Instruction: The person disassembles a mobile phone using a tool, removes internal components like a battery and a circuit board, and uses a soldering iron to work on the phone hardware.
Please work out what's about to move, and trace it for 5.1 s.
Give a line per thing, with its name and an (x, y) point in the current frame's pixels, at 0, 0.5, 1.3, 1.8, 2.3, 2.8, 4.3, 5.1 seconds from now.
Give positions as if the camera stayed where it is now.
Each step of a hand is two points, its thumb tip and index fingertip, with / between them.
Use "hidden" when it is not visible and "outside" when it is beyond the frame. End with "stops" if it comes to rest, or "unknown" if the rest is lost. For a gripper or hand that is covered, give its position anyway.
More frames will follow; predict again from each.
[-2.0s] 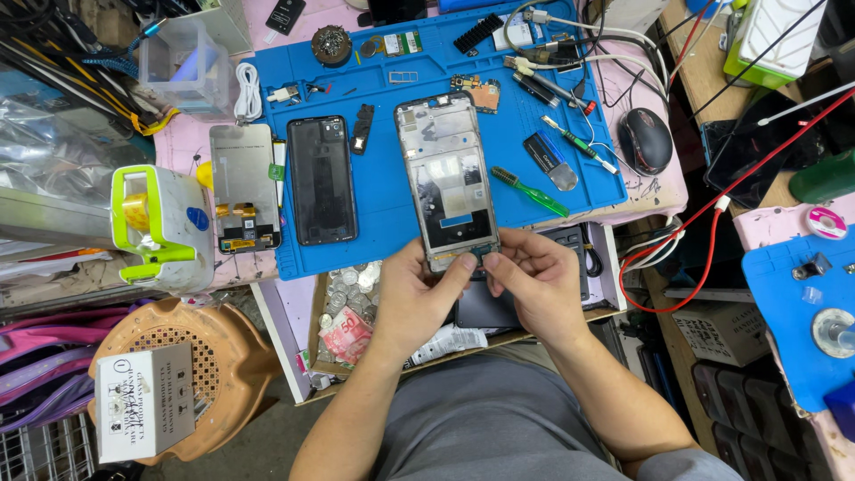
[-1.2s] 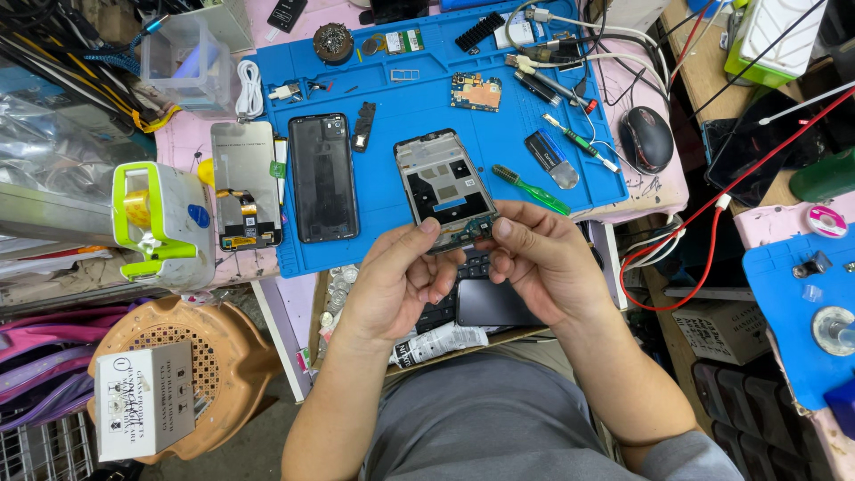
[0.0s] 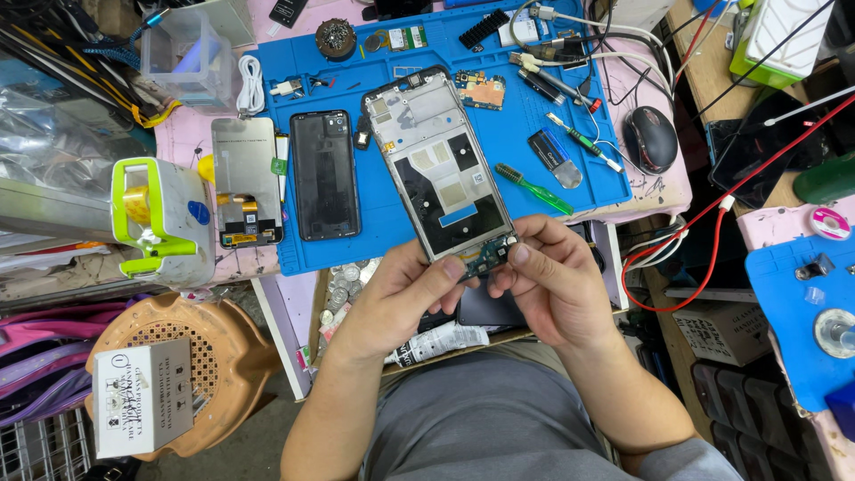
display panel with flex cable: (246, 182) (246, 182) (246, 182) (246, 182) (246, 182) (233, 172) (497, 215) (513, 225)
left hand: (454, 261)/(477, 266) (463, 264)/(467, 260) (371, 238)/(381, 260) (325, 238)/(316, 240) (308, 221)/(282, 207) (284, 212)/(228, 182) (458, 264)/(457, 255) (464, 291)/(467, 278)
right hand: (523, 248)/(507, 232) (493, 258)/(489, 243) (478, 251)/(472, 244) (559, 237)/(558, 226) (475, 258)/(474, 240) (474, 251)/(474, 237) (500, 225)/(491, 218) (503, 227)/(500, 217)

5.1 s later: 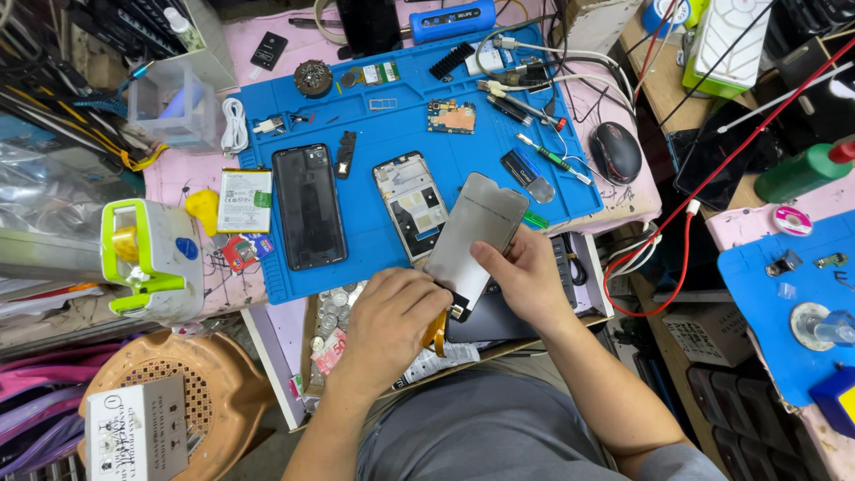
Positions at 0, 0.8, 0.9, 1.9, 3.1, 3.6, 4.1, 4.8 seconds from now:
display panel with flex cable: (474, 244) (452, 246) (438, 239) (434, 229) (422, 269) (410, 282) (394, 264) (380, 70)
left hand: (443, 311)/(444, 298) (430, 323)/(437, 304) (431, 320)/(434, 301) (430, 306)/(437, 291) (391, 277)/(330, 224) (427, 276)/(413, 264) (375, 255)/(354, 247) (365, 60)/(331, 55)
right hand: (478, 247)/(474, 237) (463, 260)/(450, 246) (454, 276)/(436, 250) (455, 266)/(431, 242) (442, 314)/(425, 276) (431, 324)/(419, 296) (449, 280)/(445, 265) (500, 263)/(483, 254)

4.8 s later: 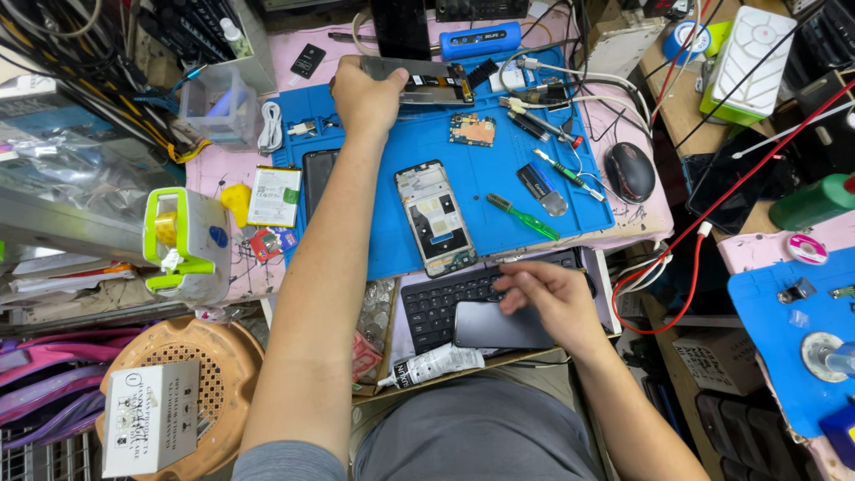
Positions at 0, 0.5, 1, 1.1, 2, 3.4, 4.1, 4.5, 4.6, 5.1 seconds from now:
display panel with flex cable: (417, 81) (448, 92) (423, 96) stops
green toothbrush: (524, 218) (524, 218) (560, 185) (562, 182) (588, 188) stops
black phone back cover: (318, 178) (318, 178) (318, 178) (318, 178) (318, 178) (318, 178) (318, 178) (328, 176) (324, 182) (346, 199)
left hand: (403, 71)/(371, 65) (429, 92)/(388, 71) (306, 145)/(270, 128) (328, 196)/(270, 174) (375, 157)/(375, 151) (480, 203)/(476, 200) (377, 147)/(378, 137) (355, 198)/(305, 174) (363, 217)/(304, 179) (387, 228)/(324, 198)
right hand: (520, 276)/(503, 266) (575, 261)/(573, 245) (563, 209)/(569, 198) (557, 205)/(573, 191) (543, 193)/(550, 181) (461, 267)/(459, 253) (456, 270)/(458, 253) (458, 266)/(457, 255) stops

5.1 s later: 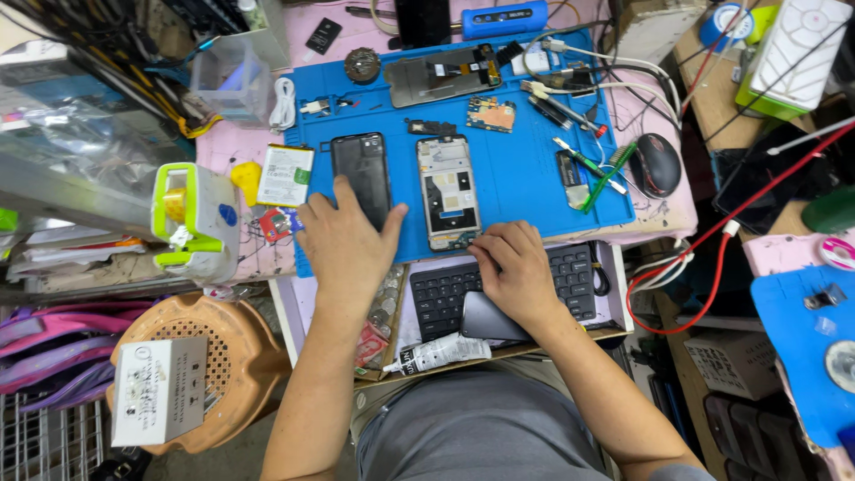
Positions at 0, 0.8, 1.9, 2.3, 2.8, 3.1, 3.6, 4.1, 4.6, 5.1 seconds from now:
red-lead multimeter probe: hidden hidden hidden hidden hidden hidden hidden (471, 336) (342, 101) (357, 108)
black-lead multimeter probe: hidden hidden hidden hidden hidden hidden hidden (502, 276) (516, 99) (512, 107)
left hand: (402, 213)/(339, 178) (390, 232)/(389, 213) (750, 293)/(751, 279) (731, 299)/(741, 193) (645, 335)/(654, 309) (576, 319)/(607, 315) (539, 352)/(571, 319) (450, 290)/(467, 266) (366, 113)/(371, 102) (393, 119)/(393, 106)
right hand: (473, 248)/(476, 241) (755, 145)/outside outside/(853, 161) (656, 270)/(644, 264) (842, 266)/(763, 261) outside/(852, 315) (502, 335)/(503, 318) (507, 303)/(520, 290) (487, 100)/(491, 94) (486, 114)/(491, 104)

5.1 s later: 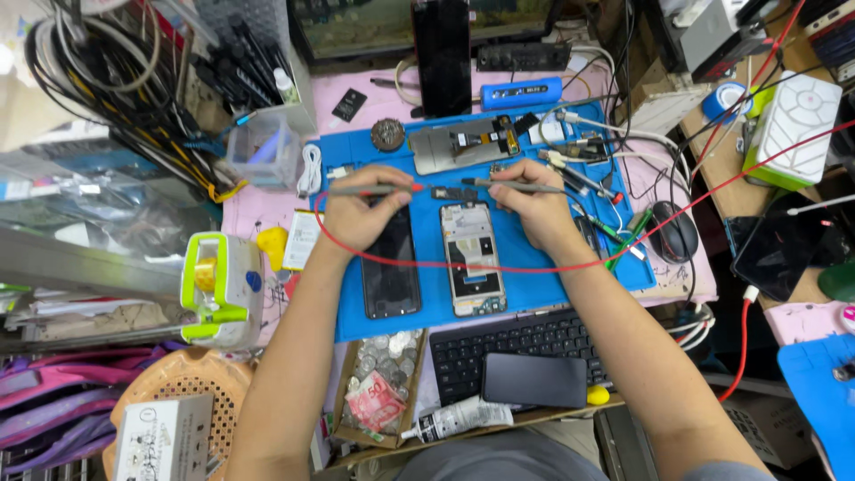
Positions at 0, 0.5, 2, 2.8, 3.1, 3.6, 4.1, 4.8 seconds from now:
red-lead multimeter probe: (371, 190) (380, 189) (382, 201) stops
right hand: (494, 191)/(498, 182) (483, 204)/(488, 196) stops

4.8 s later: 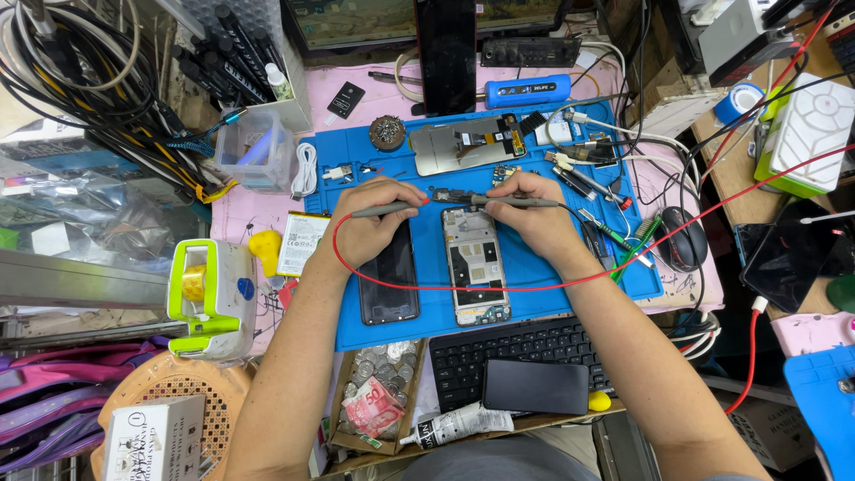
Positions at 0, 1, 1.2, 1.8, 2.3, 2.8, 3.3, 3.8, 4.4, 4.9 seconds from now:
red-lead multimeter probe: (385, 208) (369, 198) (364, 191) (395, 276) (425, 353) (439, 369) (409, 326) (401, 253) (410, 255) (386, 250)
black-lead multimeter probe: (520, 202) (521, 193) (526, 194) (519, 267) (510, 267) (516, 264) (523, 258) (519, 264) (518, 266) (553, 262)
left hand: (416, 212)/(417, 204) (400, 195)/(399, 186) (400, 189)/(397, 178) (422, 268)/(421, 254) (448, 323)/(447, 309) (458, 339)/(458, 322) (433, 297)/(431, 277) (430, 256)/(423, 231) (422, 256)/(433, 230) (416, 241)/(413, 219)
right hand: (489, 207)/(492, 202) (494, 200)/(496, 191) (498, 199)/(501, 191) (491, 265)/(484, 249) (486, 275)/(477, 255) (489, 273)/(481, 253) (499, 260)/(491, 231) (493, 267)/(485, 244) (492, 269)/(482, 248) (520, 242)/(514, 220)

